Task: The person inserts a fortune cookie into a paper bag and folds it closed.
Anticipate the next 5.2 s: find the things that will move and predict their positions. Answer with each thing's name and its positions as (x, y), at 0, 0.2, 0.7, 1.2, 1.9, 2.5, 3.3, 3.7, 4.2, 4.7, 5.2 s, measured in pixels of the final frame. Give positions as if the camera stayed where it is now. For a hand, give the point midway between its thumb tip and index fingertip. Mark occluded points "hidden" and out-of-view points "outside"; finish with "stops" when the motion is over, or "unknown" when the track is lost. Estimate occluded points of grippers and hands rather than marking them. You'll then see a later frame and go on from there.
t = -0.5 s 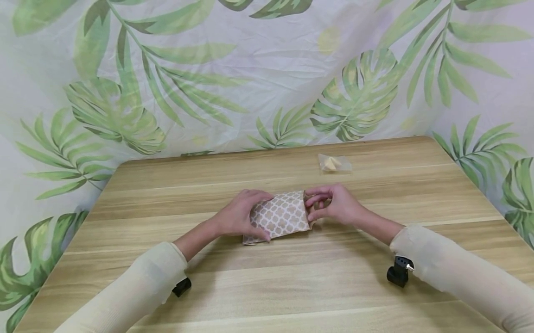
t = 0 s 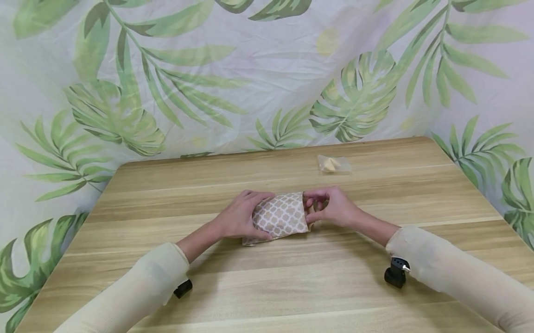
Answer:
right hand: (295, 207) (294, 207) (297, 201) (314, 181) (321, 167) (319, 168) (321, 169) (320, 173) (321, 173) (323, 175) (325, 176)

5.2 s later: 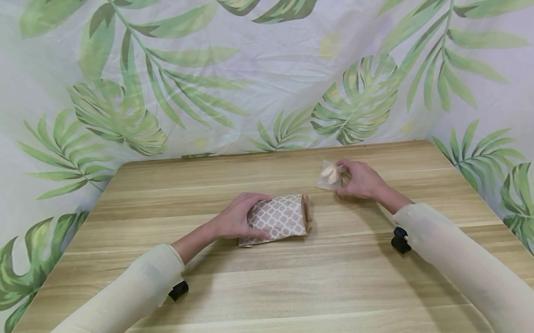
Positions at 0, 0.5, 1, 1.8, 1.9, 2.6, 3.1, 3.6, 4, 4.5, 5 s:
fortune cookie in clear wrapper: (330, 176) (330, 179) (327, 183) (322, 198) (322, 201) (316, 207) (315, 206) (312, 204) (310, 205) (308, 207) hidden
right hand: (326, 177) (326, 180) (324, 186) (319, 198) (318, 200) (312, 204) (310, 201) (308, 199) (305, 201) (303, 205) (293, 212)

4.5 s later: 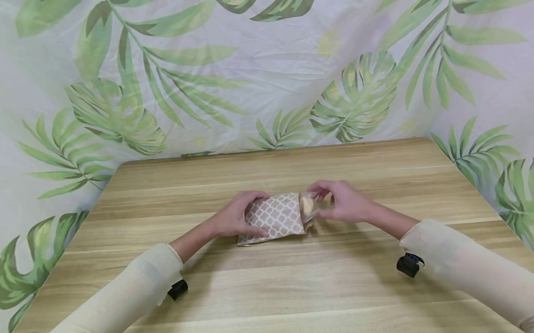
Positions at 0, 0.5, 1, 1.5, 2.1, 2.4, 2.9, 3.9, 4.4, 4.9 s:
patterned paper bag: (272, 217) (272, 219) (273, 218) (275, 218) (273, 219) (272, 218) (271, 218) (274, 218) (278, 225) (281, 224)
left hand: (259, 214) (259, 215) (259, 213) (249, 216) (245, 220) (246, 220) (246, 220) (248, 213) (256, 205) (260, 206)
right hand: (302, 203) (292, 211) (291, 208) (301, 209) (296, 210) (291, 211) (288, 210) (301, 202) (297, 202) (294, 202)

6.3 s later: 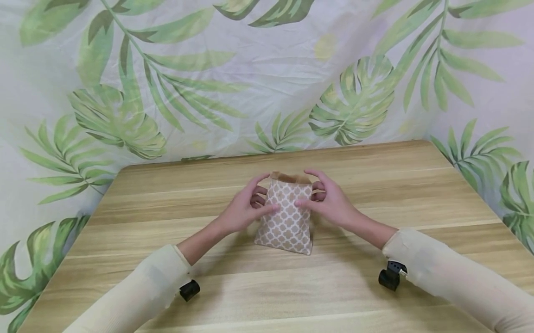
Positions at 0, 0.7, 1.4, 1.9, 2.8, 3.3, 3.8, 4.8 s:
patterned paper bag: (286, 214) (291, 208) (290, 202) (291, 201) (293, 201) (292, 203) stops
left hand: (264, 189) (273, 194) (275, 192) (275, 189) (272, 194) (272, 196) (272, 201) (280, 186)
right hand: (290, 186) (292, 182) (292, 181) (293, 179) (296, 190) (293, 195) (290, 199) (291, 182)

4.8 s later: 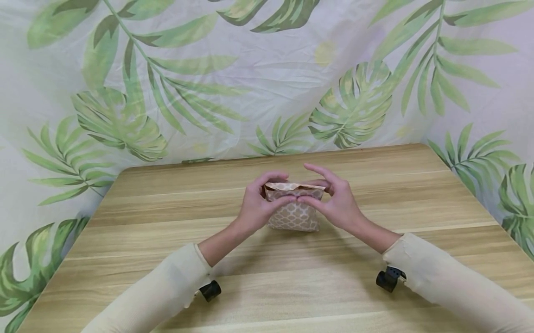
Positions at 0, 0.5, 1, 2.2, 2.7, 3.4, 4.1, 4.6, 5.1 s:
patterned paper bag: (294, 207) (293, 210) (293, 216) (297, 223) (296, 226) (291, 229) (293, 231) (295, 227) (294, 225)
left hand: (281, 188) (279, 186) (275, 188) (273, 192) (273, 195) (272, 201) (275, 202) (290, 197) (288, 196)
right hand: (292, 183) (291, 183) (292, 182) (292, 187) (295, 192) (298, 201) (294, 200) (294, 199) (299, 195)

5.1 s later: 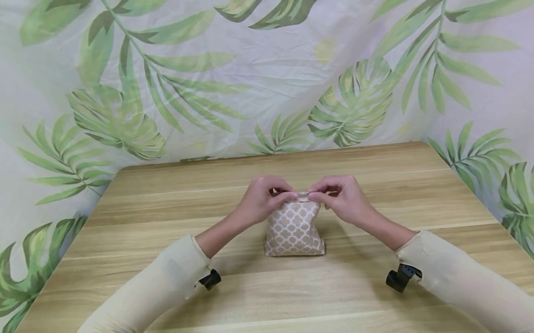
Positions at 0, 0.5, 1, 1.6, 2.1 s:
left hand: (287, 196) (292, 195) (280, 195) (269, 200) (267, 202)

